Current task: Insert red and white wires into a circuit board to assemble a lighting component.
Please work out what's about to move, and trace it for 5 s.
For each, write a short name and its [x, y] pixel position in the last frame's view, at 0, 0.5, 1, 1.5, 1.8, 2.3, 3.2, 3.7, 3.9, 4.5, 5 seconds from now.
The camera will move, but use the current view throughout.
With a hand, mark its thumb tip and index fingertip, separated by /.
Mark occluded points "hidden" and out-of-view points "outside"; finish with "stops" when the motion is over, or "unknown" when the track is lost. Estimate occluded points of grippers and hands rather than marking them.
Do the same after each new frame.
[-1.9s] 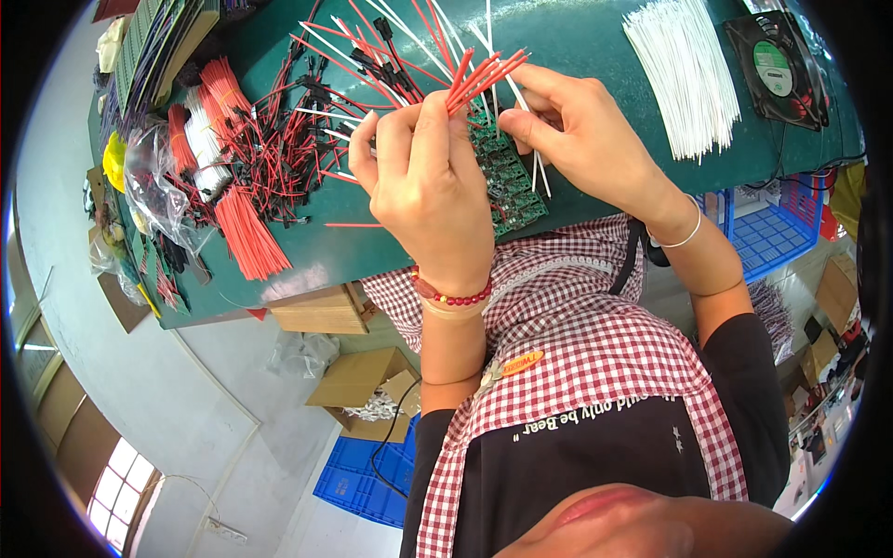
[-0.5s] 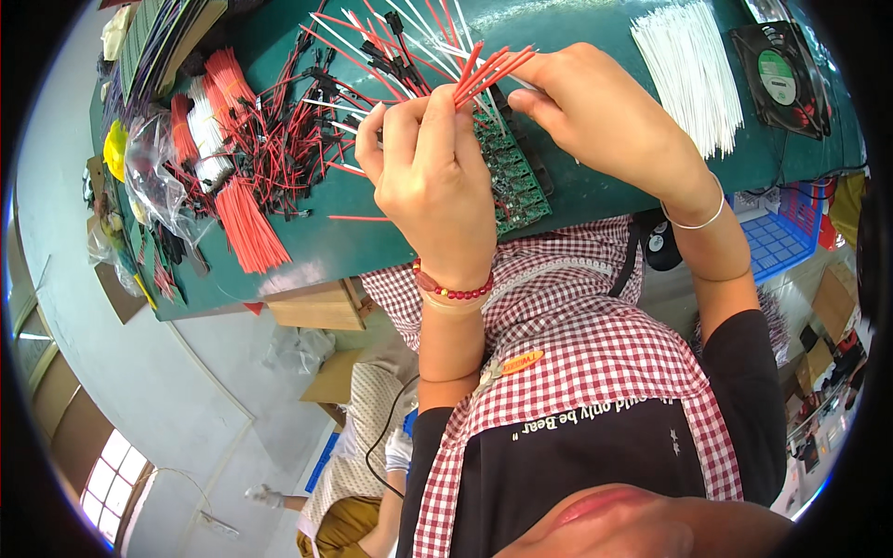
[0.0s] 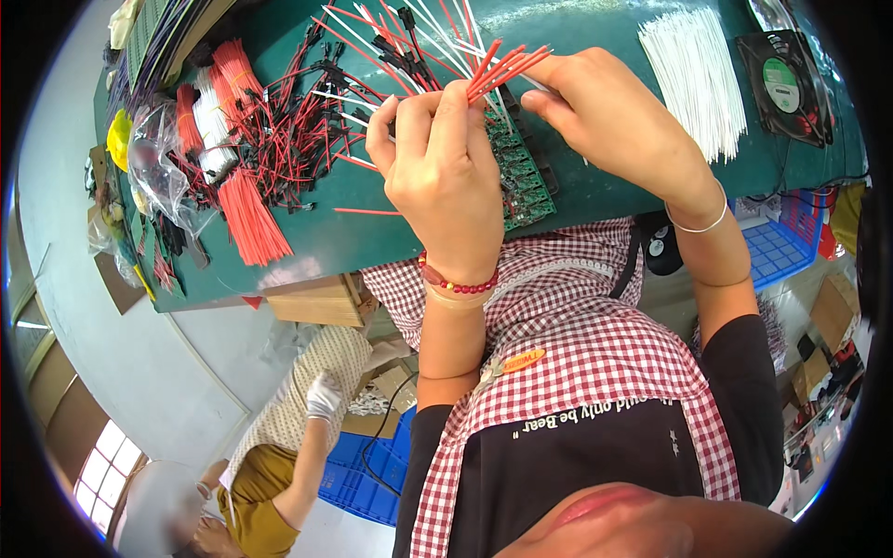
bunch of red wires: [481, 84] [460, 77] [479, 120] [477, 100] [457, 97] [458, 96] [468, 103] stops
small bunch of white wires: [533, 84] [512, 38] [547, 38] [580, 41] [618, 67] [578, 94] [579, 103] [580, 104] [577, 106] [568, 114] [562, 119]
left hand: [474, 102]/[465, 86] [470, 95]/[452, 74] [498, 109]/[477, 89] [484, 108]/[470, 94] [471, 109]/[458, 96] [467, 106]/[453, 94] [474, 113]/[454, 103] stops
right hand: [531, 99]/[514, 76] [524, 42]/[515, 30] outside [584, 13]/[571, 11] [607, 71]/[589, 62] [563, 107]/[550, 101] [563, 114]/[552, 105] [565, 116]/[553, 108] [562, 119]/[550, 109] [559, 126]/[547, 114] [552, 130]/[542, 119]

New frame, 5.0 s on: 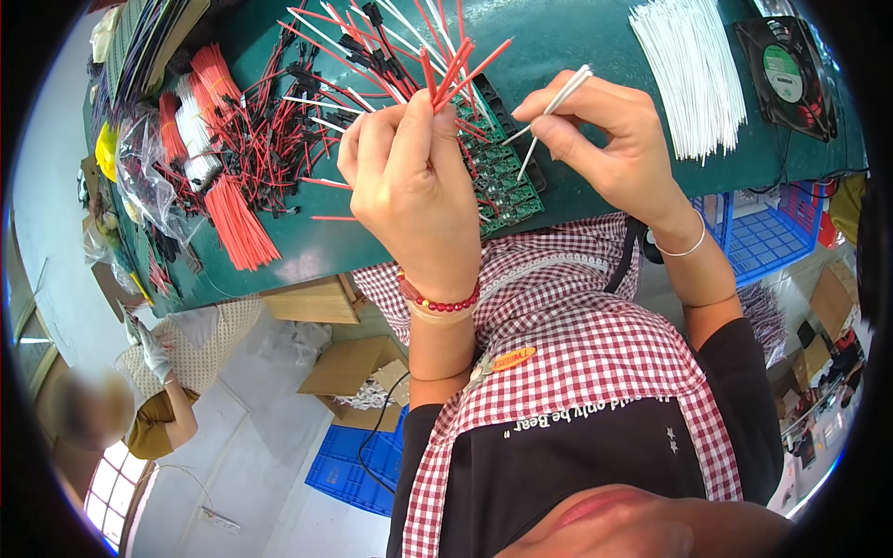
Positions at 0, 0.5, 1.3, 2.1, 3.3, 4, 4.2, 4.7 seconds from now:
bunch of red wires: [441, 99] [440, 99] [448, 98] [450, 105] [471, 110] stops
small bunch of white wires: [547, 112] [513, 104] [530, 89] [525, 89] [524, 90] [483, 60] [520, 78] [534, 39]
left hand: [447, 109]/[432, 100] [446, 112]/[429, 99] [449, 111]/[433, 98] [448, 117]/[435, 101] [466, 120]/[453, 101] stops
right hand: [536, 123]/[525, 112] [515, 125]/[498, 106] [545, 130]/[526, 89] [545, 138]/[520, 100] [524, 100]/[508, 66] outside [504, 4]/outside [543, 55]/[529, 24]

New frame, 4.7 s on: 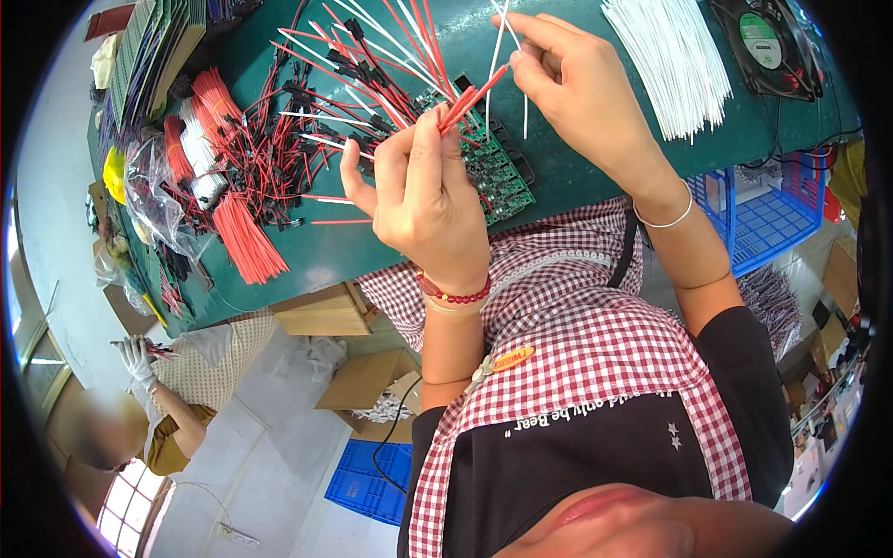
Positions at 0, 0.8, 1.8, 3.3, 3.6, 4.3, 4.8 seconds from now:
bunch of red wires: [455, 114] [412, 113] [478, 174] [451, 157] [450, 151] stops
small bunch of white wires: [508, 39] [456, 78] [445, 98] [521, 118] [469, 100] [463, 72] [463, 72]
left hand: [451, 125]/[433, 106] [424, 120]/[413, 102] [473, 170]/[454, 154] [457, 159]/[449, 144] [457, 154]/[449, 142] [461, 144]/[452, 132] [455, 145]/[447, 133]
right hand: [518, 53]/[502, 25] [474, 93]/[457, 57] [442, 61]/[438, 46] [515, 132]/[521, 124] [496, 131]/[497, 115] [651, 64]/[671, 64] [668, 62]/[680, 68]

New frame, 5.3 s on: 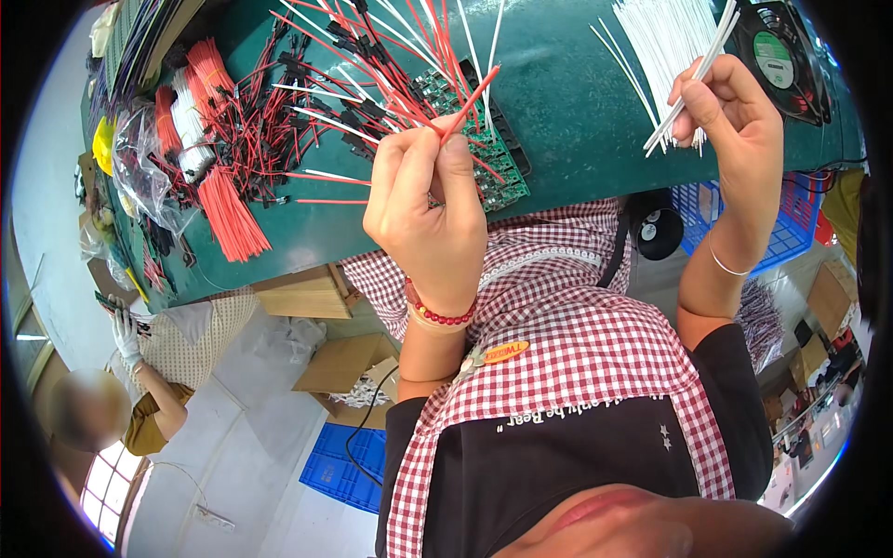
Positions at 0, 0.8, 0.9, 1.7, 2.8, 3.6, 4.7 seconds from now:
bunch of red wires: [448, 130] [445, 130] [446, 130] [470, 157] hidden [477, 160] [478, 111]
small bunch of white wires: [694, 81] [640, 92] [640, 92] [548, 109] [540, 116] [540, 117] [507, 79]
left hand: [452, 132]/[444, 119] [451, 131]/[444, 118] [452, 131]/[443, 117] [472, 145]/[454, 139] unknown
right hand: [683, 82]/[679, 81] [630, 96]/[633, 99] [628, 96]/[632, 98] [533, 123]/[537, 110] [520, 136]/[527, 122] [526, 133]/[531, 120] [507, 120]/[493, 79]

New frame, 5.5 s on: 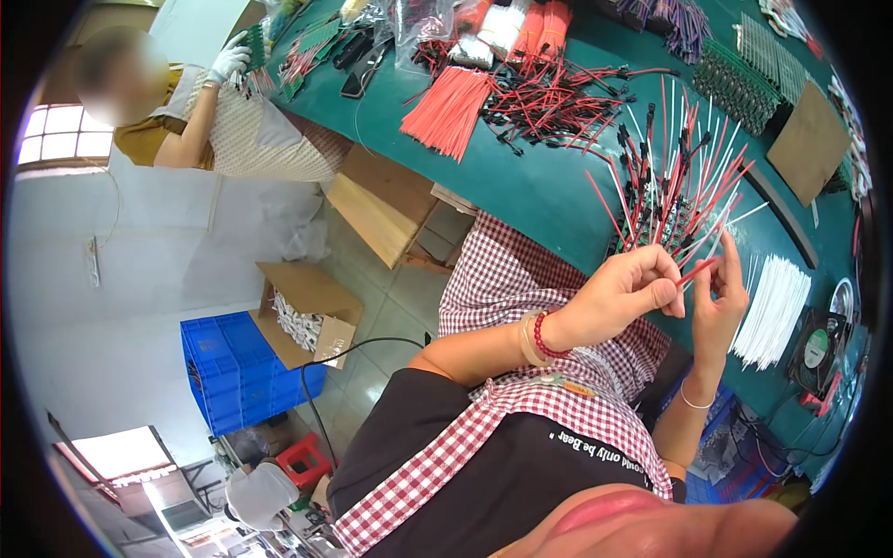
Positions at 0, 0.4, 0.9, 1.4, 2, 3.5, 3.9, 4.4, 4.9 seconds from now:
bunch of red wires: [689, 276] [694, 270] [686, 294] [677, 301] [680, 293] [660, 256] [660, 254] [663, 250] [665, 249]
small bunch of white wires: [723, 233] [729, 229] [743, 234] [760, 249] [762, 271] [710, 287] [710, 285] [708, 277] [707, 272]
left hand: [675, 282]/[676, 284] [677, 296]/[677, 291] [683, 319]/[678, 314] [672, 316]/[670, 314] [683, 301]/[681, 297] [661, 267]/[660, 258] [662, 265]/[661, 256] stops
right hand: [702, 263]/[723, 227] [724, 250]/[738, 217] [750, 235]/[751, 228] [759, 243]/[760, 243] [764, 266]/[764, 270] [701, 284]/[708, 281] [703, 284]/[711, 281] [698, 277]/[706, 274] [696, 274]/[705, 269]

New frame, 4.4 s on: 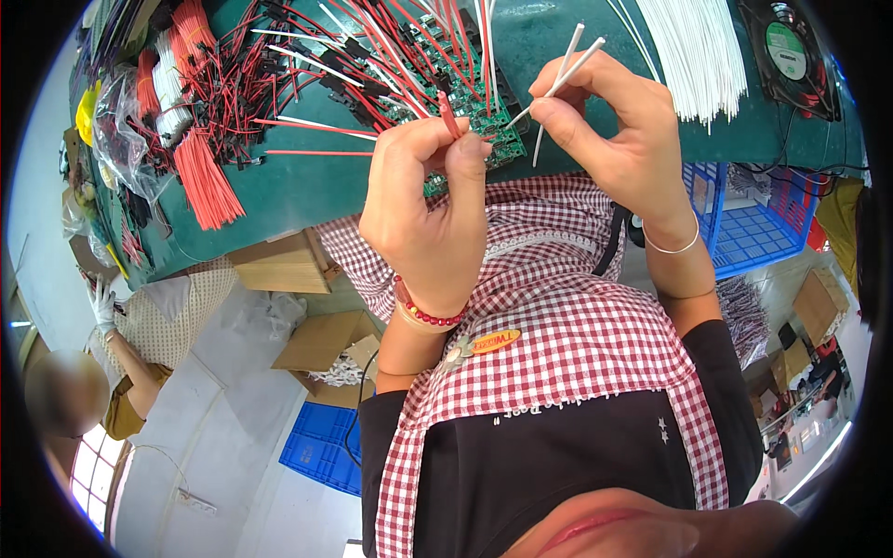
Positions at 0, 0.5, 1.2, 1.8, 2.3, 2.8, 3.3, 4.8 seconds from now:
bunch of red wires: [451, 123] [454, 117] [456, 111] [480, 139] [492, 134] [492, 136] [491, 135] [506, 129]
small bunch of white wires: [551, 92] [544, 86] [582, 92] [577, 100] [571, 107] [568, 113] [506, 75] [496, 58]
left hand: [470, 132]/[453, 127] [470, 127]/[456, 123] [468, 121]/[454, 116] [488, 138]/[464, 134] [489, 135]/[467, 129] [490, 137]/[467, 134] [495, 135]/[471, 132] [500, 132]/[480, 127]
right hand: [536, 106]/[544, 91] [529, 104]/[537, 85] [563, 105]/[561, 86] [552, 109]/[565, 100] [548, 114]/[562, 104] [534, 128]/[545, 115] [518, 120]/[524, 106] [516, 149]/[515, 133]

